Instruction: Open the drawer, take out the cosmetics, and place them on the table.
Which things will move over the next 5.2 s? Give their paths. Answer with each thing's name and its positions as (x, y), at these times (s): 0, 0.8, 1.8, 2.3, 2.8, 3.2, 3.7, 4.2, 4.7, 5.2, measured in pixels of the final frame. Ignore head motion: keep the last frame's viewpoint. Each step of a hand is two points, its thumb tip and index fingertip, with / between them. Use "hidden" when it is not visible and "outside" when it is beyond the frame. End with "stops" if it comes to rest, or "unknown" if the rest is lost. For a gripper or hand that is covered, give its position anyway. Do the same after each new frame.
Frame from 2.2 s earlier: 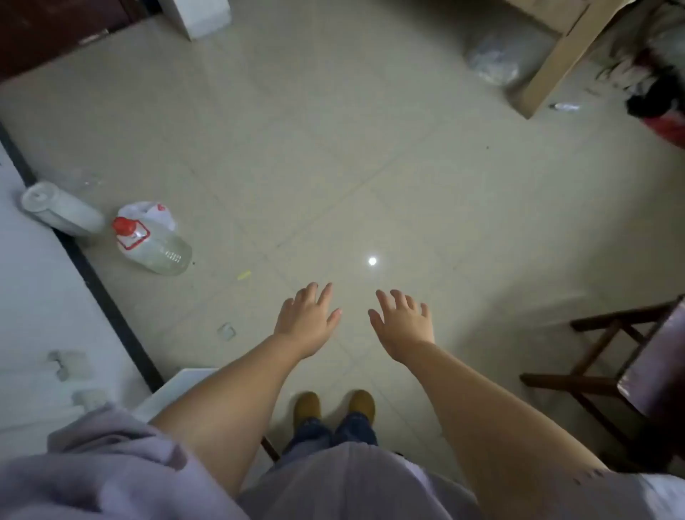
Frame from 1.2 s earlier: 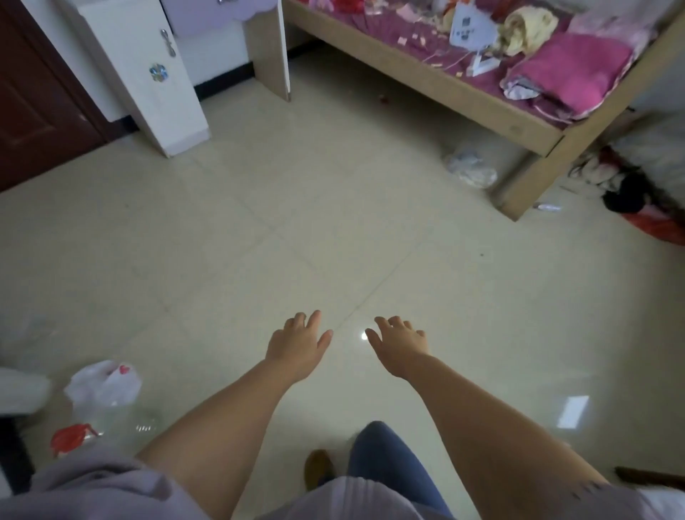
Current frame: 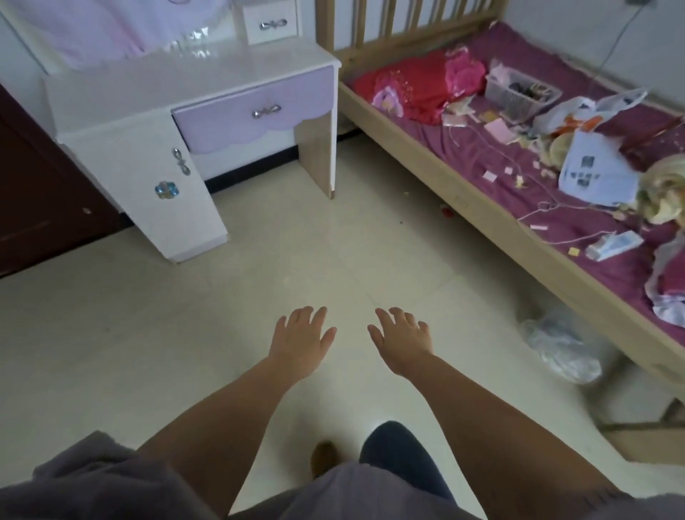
lilac-front drawer: (257, 111) (257, 111) (266, 115) (272, 121) (273, 126) (275, 117) stops
brown lip gloss with white cap: hidden hidden hidden (304, 118) (304, 118) (304, 118) (307, 122) (301, 92) (277, 69) (277, 53)
red cosmetic pen: hidden hidden hidden (306, 115) (306, 115) (306, 115) (309, 118) (306, 88) (282, 61) (278, 54)
left hand: (331, 327)/(323, 305) (289, 137)/(278, 137) (263, 118)/(265, 118) (272, 139)/(276, 136) (277, 140)/(280, 147) (298, 89)/(302, 94) (298, 112)/(294, 108) (298, 84)/(295, 82) (267, 45)/(266, 50) (276, 52)/(278, 51)
right hand: (372, 325)/(378, 309) (314, 135)/(314, 131) (280, 116)/(277, 121) (289, 133)/(288, 136) (292, 146)/(289, 142) (314, 95)/(310, 101) (303, 107)/(303, 111) (302, 83)/(301, 80) (273, 45)/(275, 47) (288, 48)/(286, 50)

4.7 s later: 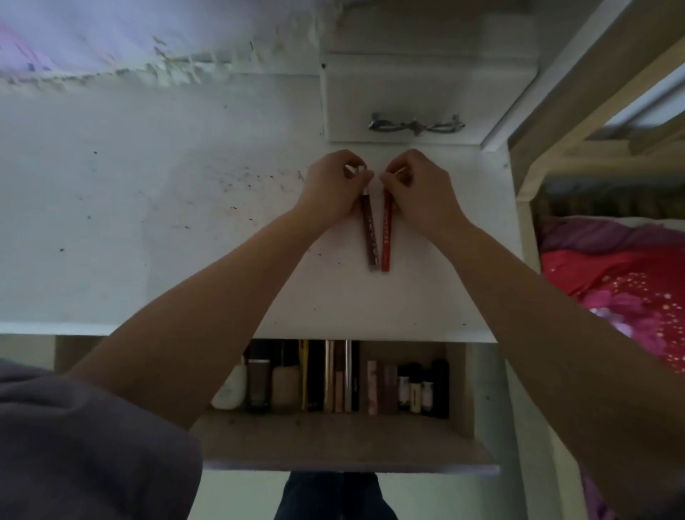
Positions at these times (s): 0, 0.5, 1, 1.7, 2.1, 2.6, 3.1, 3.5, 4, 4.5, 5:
black eyeliner pen: (355, 375) (355, 375) (354, 379) (345, 293) (360, 229) stops
pale pink patterned lip tube: (372, 387) (372, 387) (371, 384) (416, 303) (393, 225) stops
silver cosmetic pen: (348, 375) (348, 375) (348, 375) (348, 375) (348, 375) (348, 375) (353, 382) (340, 277) (352, 227) (347, 230) (347, 230)
mauve lip gloss: (389, 389) (389, 389) (389, 389) (389, 389) (389, 389) (389, 389) (390, 398) (426, 276) (409, 220) (403, 221) (403, 221)
small white tube with black ends: (404, 388) (404, 388) (404, 388) (404, 388) (404, 388) (404, 388) (404, 388) (404, 388) (404, 388) (404, 388) (399, 408)
left hand: (369, 168)/(364, 168) (348, 270)/(356, 269) (356, 350)/(351, 319) (346, 260)/(342, 237) (364, 185)/(354, 173) (345, 384)/(349, 365) (360, 378)/(358, 360) (339, 231)/(334, 224) (354, 192)/(346, 177) (341, 361)/(346, 336) (340, 378)/(340, 363)
right hand: (386, 172)/(391, 172) (401, 257)/(393, 254) (379, 370)/(375, 354) (422, 266)/(426, 262) (392, 186)/(398, 184) (399, 386)/(392, 371) (384, 394)/(387, 380) (429, 244)/(424, 243) (416, 195)/(413, 182) (404, 391)/(398, 363) (391, 398)/(395, 384)

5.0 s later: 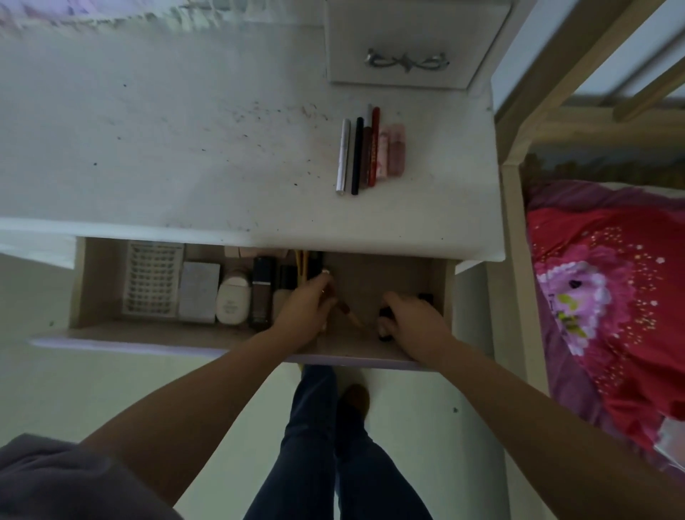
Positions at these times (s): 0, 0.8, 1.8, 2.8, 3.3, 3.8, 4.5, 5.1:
peach concealer tube: (345, 309) (337, 166) (337, 154) stops
small white tube with black ends: (385, 324) (408, 159) (409, 152) stops
gold cosmetic tube: (323, 283) (323, 283) (326, 306) (325, 158) (327, 146) stops
small beige tube with black cap: (401, 320) (401, 320) (397, 321) (423, 160) (423, 153) stops
long black makeup pencil: hidden hidden hidden hidden (315, 270) (318, 300) (339, 302) (309, 161)
small white tube with black ends: (412, 320) (412, 320) (412, 320) (412, 320) (412, 320) (408, 326) (394, 323) (440, 157)
left hand: (333, 295)/(334, 285) (341, 117)/(340, 116) (326, 290)/(329, 262) (338, 116)/(325, 106) (318, 286)/(325, 289) (315, 275)/(322, 249) (314, 301)/(316, 295) (314, 156)/(313, 172)
right hand: (378, 314)/(382, 304) (409, 126)/(411, 126) (394, 311)/(394, 299) (428, 127)/(427, 130) (398, 275)/(392, 274) (413, 317)/(411, 301) (392, 315)/(383, 298) (446, 132)/(443, 132)

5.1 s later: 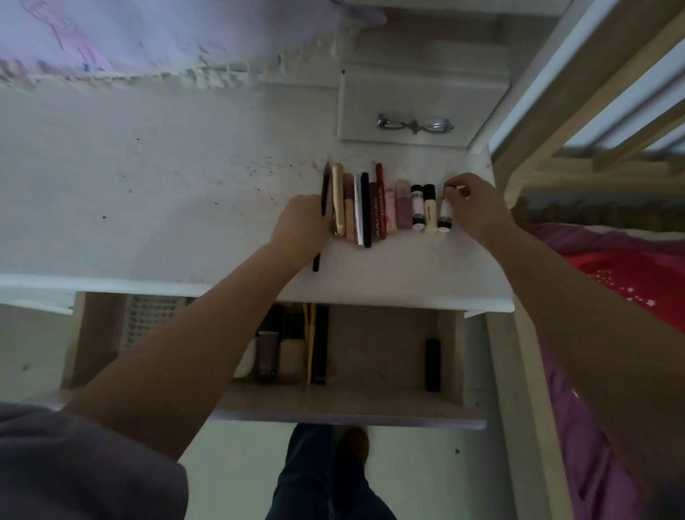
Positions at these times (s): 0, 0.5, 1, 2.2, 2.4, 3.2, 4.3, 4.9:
slim black eyebrow pencil: (322, 343) (322, 343) (336, 325) (326, 201) (326, 202) (317, 207) stops
navy lipstick tube: (432, 365) (432, 365) (435, 376) (461, 209) stops
slim black eyebrow pencil: hidden hidden hidden (332, 341) (332, 341) (351, 325) (320, 203) (318, 199)
angled brush with yellow handle: hidden hidden hidden (319, 334) (319, 334) (317, 317) (285, 191) (286, 204)
left hand: (326, 209)/(327, 226) (321, 346)/(326, 343) (322, 340)/(321, 341) (320, 196)/(312, 208) (319, 200)/(312, 213) (303, 325)/(306, 330) (299, 187)/(286, 204) (302, 333)/(299, 344)
right hand: (452, 187)/(447, 186) (415, 348)/(410, 343) (436, 352)/(434, 344) (459, 191)/(451, 175) (473, 193)/(469, 173) (348, 321)/(349, 319) (316, 172)/(320, 159) (327, 331)/(329, 344)

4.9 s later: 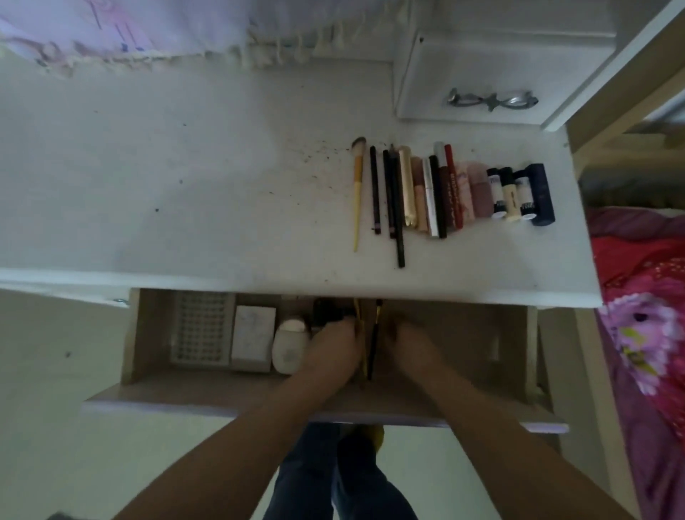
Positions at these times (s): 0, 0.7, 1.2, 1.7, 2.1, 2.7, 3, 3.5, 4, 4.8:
thin yellow makeup brush: (360, 327) (370, 348) (387, 350) (316, 169) (338, 188) stops
small black and gold brush: (375, 340) (413, 329) (422, 335) (348, 182) stops
large yellow makeup brush: hidden (353, 327) (353, 327) (353, 327) (353, 327) (387, 336) (395, 322) (392, 320) (321, 206) (330, 189)
beige foundation bottle with black cap: (348, 341) (348, 341) (348, 341) (348, 341) (348, 341) (354, 337) (360, 342) (372, 346) (280, 142) (366, 69)
left hand: (359, 329)/(356, 341) (361, 326)/(361, 330) (390, 354)/(389, 351) (320, 163)/(313, 184) (331, 224)/(322, 246) (351, 354)/(342, 356) (369, 347)/(350, 354) (379, 363)/(365, 362) (291, 158)/(282, 137) (326, 100)/(326, 77)
right hand: (383, 327)/(384, 340) (412, 330)/(420, 330) (414, 339)/(415, 328) (347, 154)/(350, 148) (345, 225)/(342, 222) (373, 314)/(380, 317) (398, 327)/(403, 317) (398, 332)/(401, 327) (312, 175)/(318, 181) (313, 221)/(310, 219)

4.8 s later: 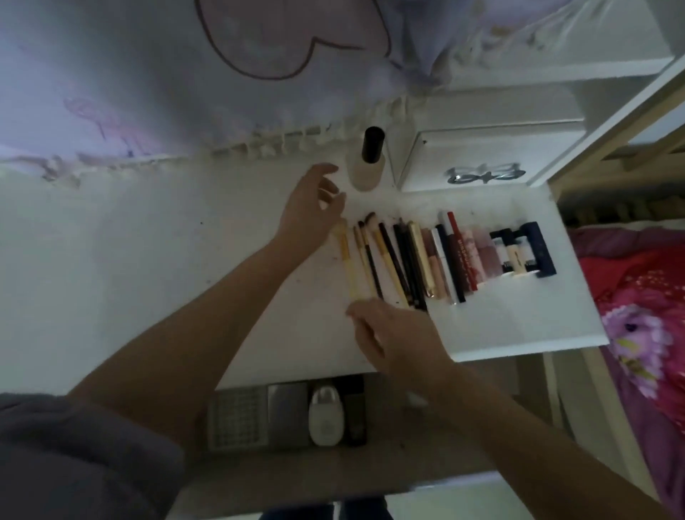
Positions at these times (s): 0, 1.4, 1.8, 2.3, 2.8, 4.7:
white oval bottle: (325, 416) (282, 393) (293, 163) (311, 172) stops
dark square foundation bottle: (354, 411) (365, 415) (342, 173) stops
rectangular metallic compact: (288, 414) (288, 414) (288, 414) (288, 414) (297, 413) (293, 263)
left hand: (341, 195)/(337, 172) (284, 389)/(287, 362) (302, 168)/(297, 149) (301, 189)/(293, 153) (292, 402)/(291, 369) (304, 293)/(291, 243)
right hand: (355, 321)/(347, 313) (352, 424)/(349, 380) (336, 177)/(347, 160) (359, 183)/(365, 159) (339, 369)/(328, 346) (273, 199)/(273, 187)

